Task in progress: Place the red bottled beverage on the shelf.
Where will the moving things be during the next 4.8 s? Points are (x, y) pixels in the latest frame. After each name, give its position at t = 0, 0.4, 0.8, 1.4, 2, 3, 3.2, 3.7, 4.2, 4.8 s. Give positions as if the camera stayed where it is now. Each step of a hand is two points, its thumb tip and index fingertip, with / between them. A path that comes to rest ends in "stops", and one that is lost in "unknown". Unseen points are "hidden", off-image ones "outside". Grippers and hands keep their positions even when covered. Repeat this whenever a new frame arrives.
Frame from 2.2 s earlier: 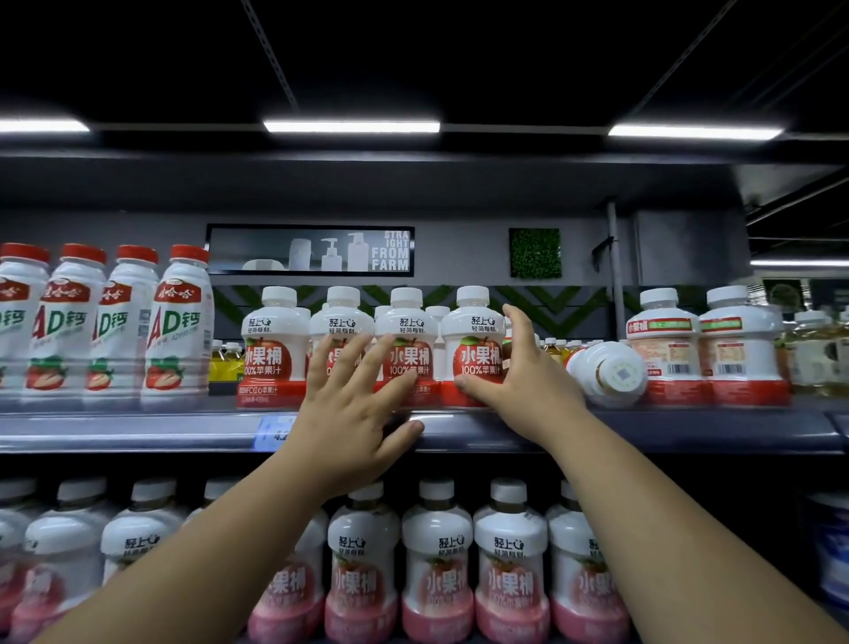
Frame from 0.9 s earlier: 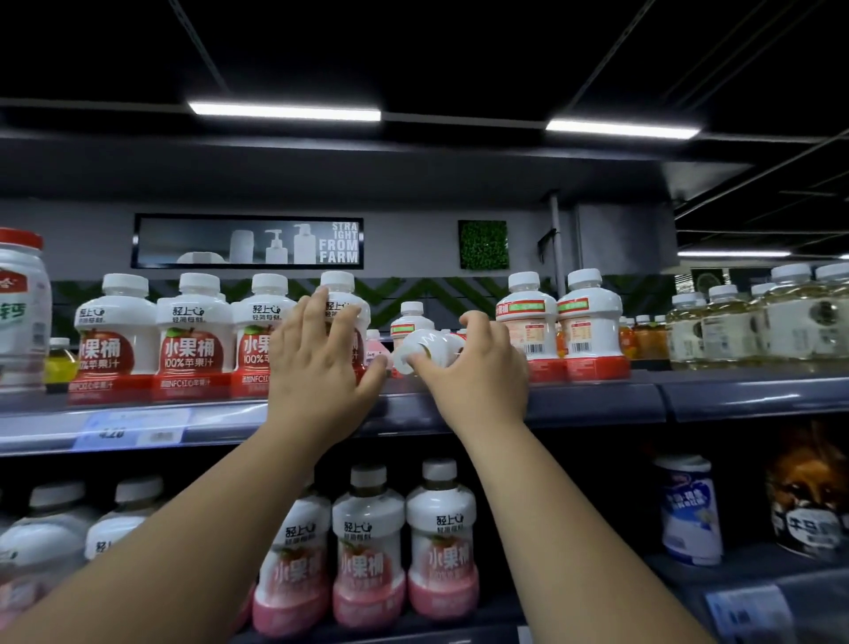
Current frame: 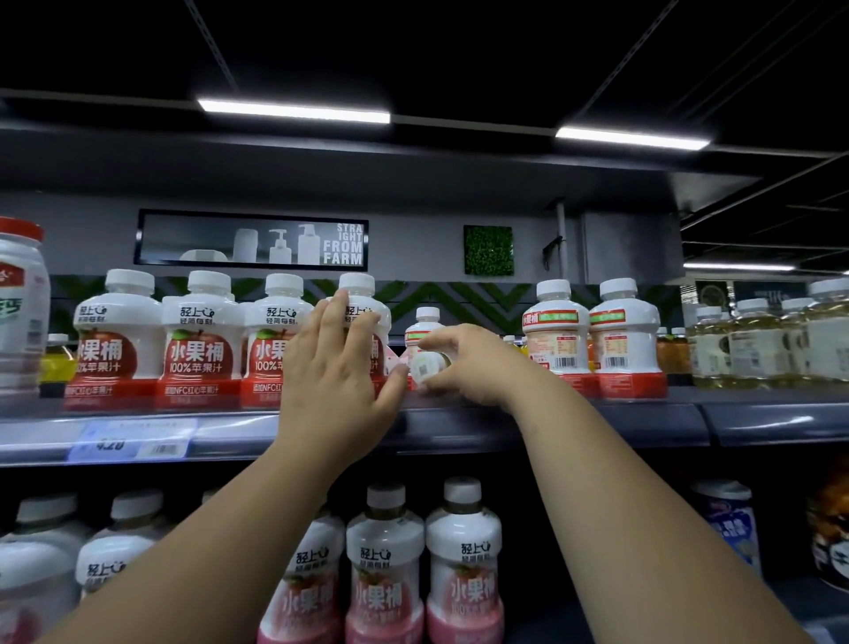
white bottle with red label: (432, 365) (456, 337) (436, 341) (422, 342) stops
white bottle with red label: (626, 340) (626, 340) (626, 340) (626, 340) (626, 340) (622, 339) (626, 338) (620, 340) (615, 339) (606, 339)
left hand: (399, 362)/(370, 316) (399, 363)/(369, 312) (398, 362)/(364, 303) (369, 365)/(337, 306) (457, 384)/(439, 322) (596, 355)/(517, 304) (602, 358)/(516, 310) (579, 354)/(509, 306) (592, 359)/(514, 299) (569, 368)/(541, 287)
right hand: (415, 392)/(415, 338) (435, 270)/(456, 288) (419, 352)/(465, 300) (404, 352)/(457, 293) (532, 368)/(555, 322) (624, 359)/(657, 305) (617, 362)/(657, 310) (616, 363)/(651, 313) (615, 369)/(647, 308) (606, 377)/(626, 291)

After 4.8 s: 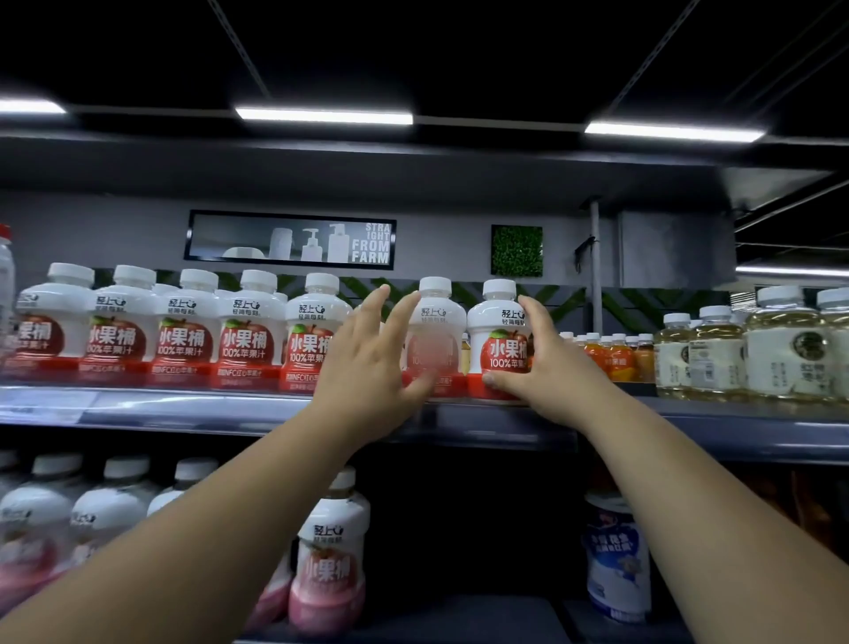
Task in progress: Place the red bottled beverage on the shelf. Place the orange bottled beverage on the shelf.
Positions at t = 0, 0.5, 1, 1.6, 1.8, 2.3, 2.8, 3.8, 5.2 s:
white bottle with red label: (432, 337) (383, 337) (383, 337) (383, 337) (383, 337) (383, 337) (383, 337) hidden hidden
white bottle with red label: (499, 340) (446, 337) (449, 339) (449, 339) (449, 339) (449, 339) (449, 339) hidden hidden
left hand: (437, 366)/(413, 286) (359, 375)/(341, 308) (313, 409)/(309, 346) (181, 430)/(198, 357) (169, 475)/(198, 388) outside/(149, 605) outside outside outside
right hand: (480, 377)/(516, 292) (423, 372)/(468, 290) (306, 425)/(361, 346) (218, 431)/(279, 340) (243, 473)/(299, 385) outside outside outside outside

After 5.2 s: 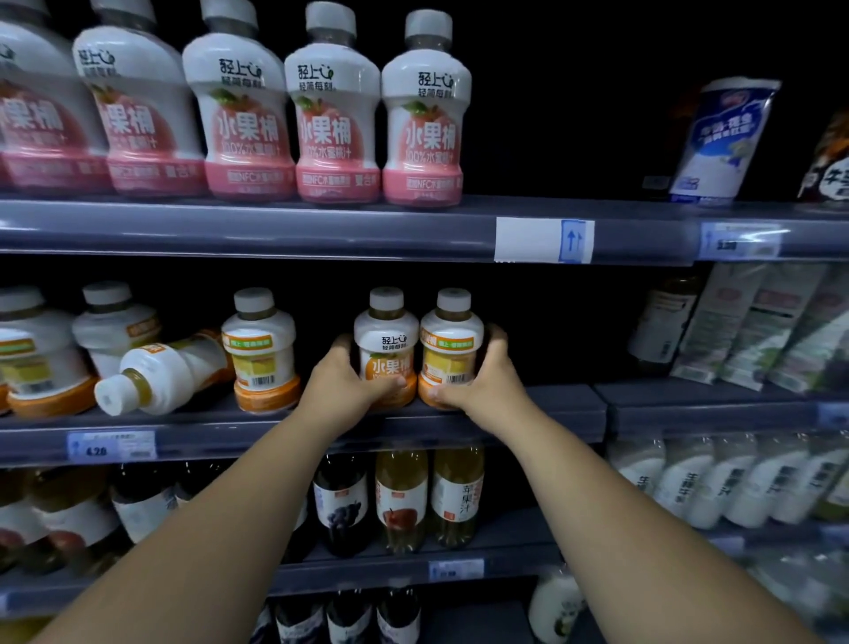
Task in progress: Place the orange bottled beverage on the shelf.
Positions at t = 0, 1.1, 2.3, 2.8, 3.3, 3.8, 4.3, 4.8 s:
white bottle with orange label: (451, 348) (453, 349) (472, 345) stops
white bottle with orange label: (386, 348) (388, 349) (409, 351) stops
white bottle with orange label: (261, 351) (261, 351) (261, 351) (261, 351) (257, 350) (265, 350) (273, 351) (287, 351)
white bottle with orange label: (167, 373) (167, 373) (167, 373) (184, 364) (196, 372) (191, 370) (206, 341) (217, 347)
left hand: (403, 381)/(368, 350) (410, 396)/(377, 353) (381, 388)/(344, 326) (189, 386)/(163, 345) (196, 392)/(173, 354) (172, 401)/(155, 373) (219, 351)/(182, 304) (235, 381)/(190, 353)
right hand: (425, 395)/(479, 329) (430, 399)/(472, 345) (411, 368)/(449, 300) (224, 390)/(281, 336) (237, 389)/(301, 334) (227, 376)/(291, 348) (237, 373)/(315, 313) (247, 388)/(335, 322)

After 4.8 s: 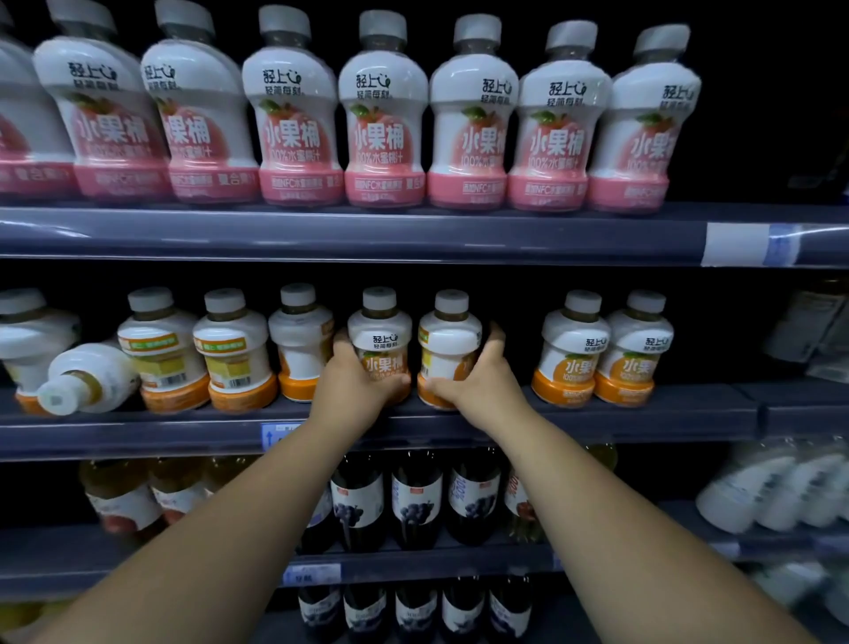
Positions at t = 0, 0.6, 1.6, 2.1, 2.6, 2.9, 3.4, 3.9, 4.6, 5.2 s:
white bottle with orange label: (448, 349) (461, 349) (499, 351) stops
white bottle with orange label: (379, 345) (396, 345) (434, 351) stops
white bottle with orange label: (301, 343) (301, 343) (301, 343) (301, 343) (311, 350) (349, 351) (346, 350) (349, 350) (363, 349) (376, 356)
white bottle with orange label: (235, 351) (235, 351) (235, 351) (235, 351) (232, 348) (265, 343) (283, 350) (286, 349) (304, 347) (316, 354)
left hand: (408, 377)/(360, 350) (422, 387)/(380, 357) (410, 402)/(376, 350) (252, 401)/(211, 352) (259, 391)/(205, 342) (285, 374)/(230, 330) (298, 384)/(244, 334) (305, 390)/(262, 345) (316, 395)/(287, 353) (315, 413)/(291, 360)
right hand: (422, 384)/(489, 322) (428, 390)/(490, 346) (434, 414)/(466, 365) (286, 391)/(326, 345) (287, 372)/(348, 334) (328, 374)/(379, 341) (312, 389)/(377, 349) (320, 395)/(384, 349) (348, 397)/(414, 334) (342, 428)/(374, 377)

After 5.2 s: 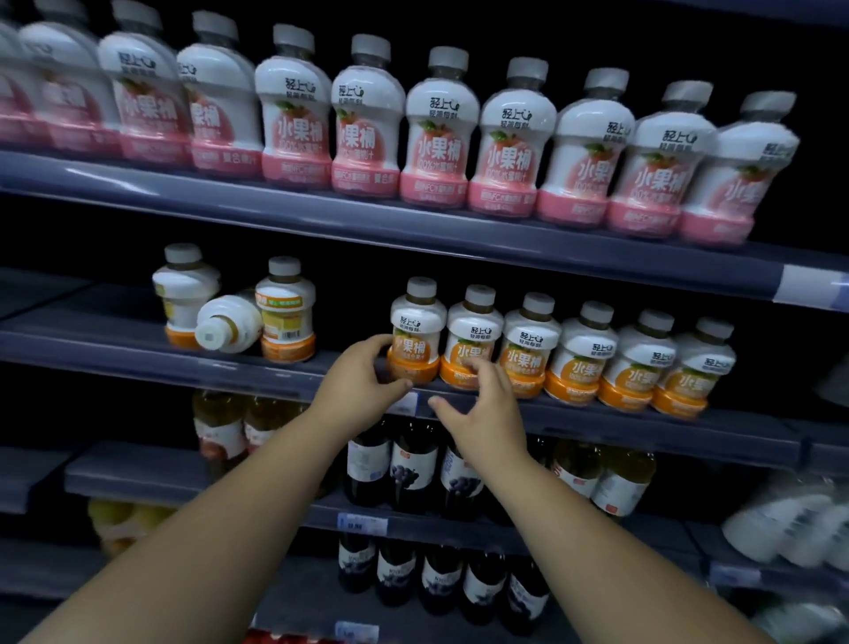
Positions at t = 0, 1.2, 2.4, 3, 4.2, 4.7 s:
white bottle with orange label: (472, 339) (302, 287) stops
white bottle with orange label: (417, 331) (224, 272) stops
white bottle with orange label: (285, 311) (314, 315) (362, 329) (370, 330) (415, 332) (415, 332)
white bottle with orange label: (228, 324) (229, 321) (268, 303) (266, 306) (305, 312) (305, 312)
left hand: (411, 379)/(393, 333) (232, 348)/(218, 310) (273, 327)/(250, 302) (263, 332)/(254, 303) (268, 332)/(262, 295) (152, 328)/(145, 297)
right hand: (434, 394)/(462, 357) (258, 323)/(321, 296) (285, 339)/(362, 300) (283, 355)/(351, 307) (303, 360)/(344, 322) (156, 324)/(206, 288)

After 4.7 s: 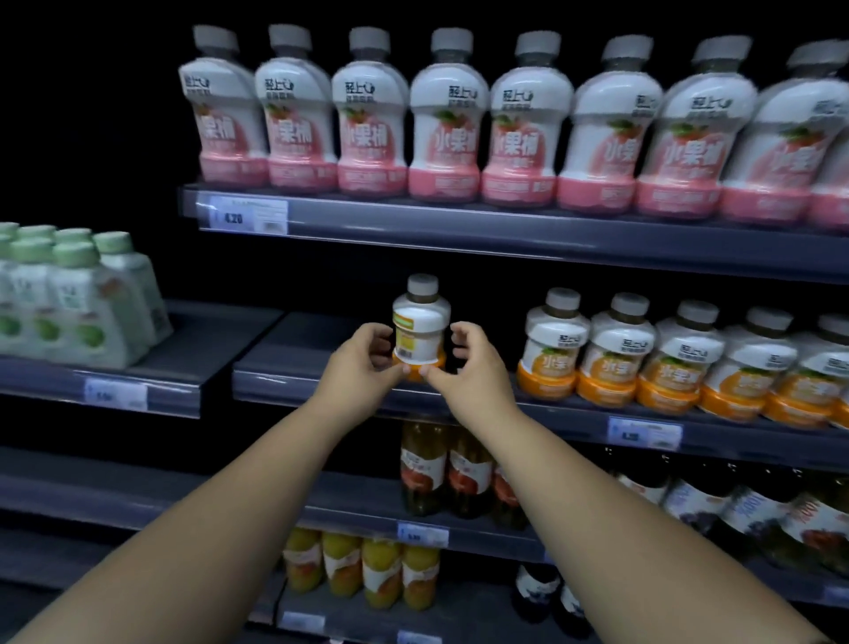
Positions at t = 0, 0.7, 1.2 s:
white bottle with orange label: (421, 328) (473, 332) (492, 338)
left hand: (411, 369)/(393, 336) (502, 357)/(455, 335) (500, 376)/(482, 342)
right hand: (418, 365)/(450, 323) (528, 391)/(550, 348) (549, 397)/(573, 358)

